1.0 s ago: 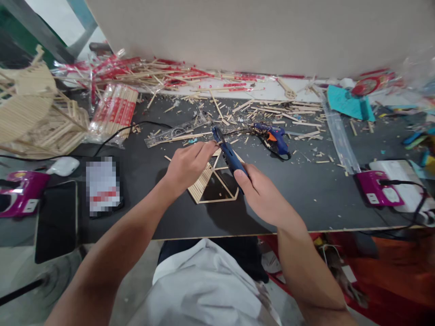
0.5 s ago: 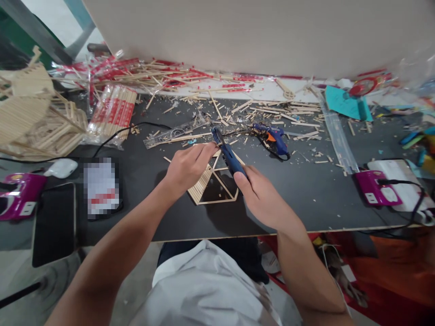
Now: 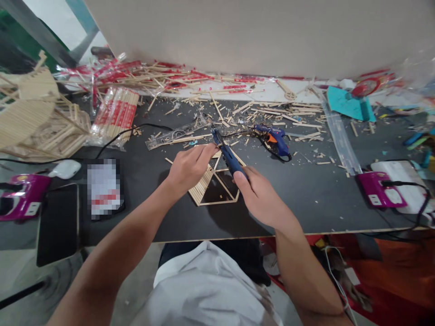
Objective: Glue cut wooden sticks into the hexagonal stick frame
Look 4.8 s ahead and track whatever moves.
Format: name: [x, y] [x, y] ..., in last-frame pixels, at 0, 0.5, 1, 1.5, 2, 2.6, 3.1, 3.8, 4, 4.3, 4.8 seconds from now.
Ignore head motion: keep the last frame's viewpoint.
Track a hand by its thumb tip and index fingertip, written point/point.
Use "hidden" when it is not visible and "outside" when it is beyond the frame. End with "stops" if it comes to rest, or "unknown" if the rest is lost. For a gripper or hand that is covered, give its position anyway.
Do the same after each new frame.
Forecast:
blue-handled cutting pliers: [230, 158] [232, 158] [231, 157] [227, 155] [252, 155] [275, 170] [274, 175] stops
blue hot glue gun with orange trigger: [276, 139] [276, 139] [276, 139] [276, 139] [276, 139] [276, 139] [279, 137] [286, 119] [274, 126] [244, 138] [236, 141]
short wooden stick: [215, 146] [216, 145] [215, 144] [210, 142] [197, 135] [194, 133] [191, 133] [192, 134] [193, 135] [199, 137] [199, 139]
left hand: [216, 151]/[215, 150] [216, 152]/[217, 150] [216, 149]/[214, 150] [210, 145]/[211, 145] [196, 136]/[198, 138] [196, 136]/[199, 128] [197, 137]/[195, 130] [200, 137]/[195, 130] [199, 136]/[195, 133] [200, 138]/[198, 139] [202, 140]/[200, 142]
right hand: [235, 170]/[229, 177] [233, 169]/[232, 182] [230, 166]/[233, 182] [225, 160]/[229, 176] [250, 164]/[254, 176] [271, 179]/[289, 165] [278, 145]/[282, 143] [279, 136]/[287, 124] [257, 138]/[271, 126] [243, 148]/[247, 140] [235, 150]/[238, 144]

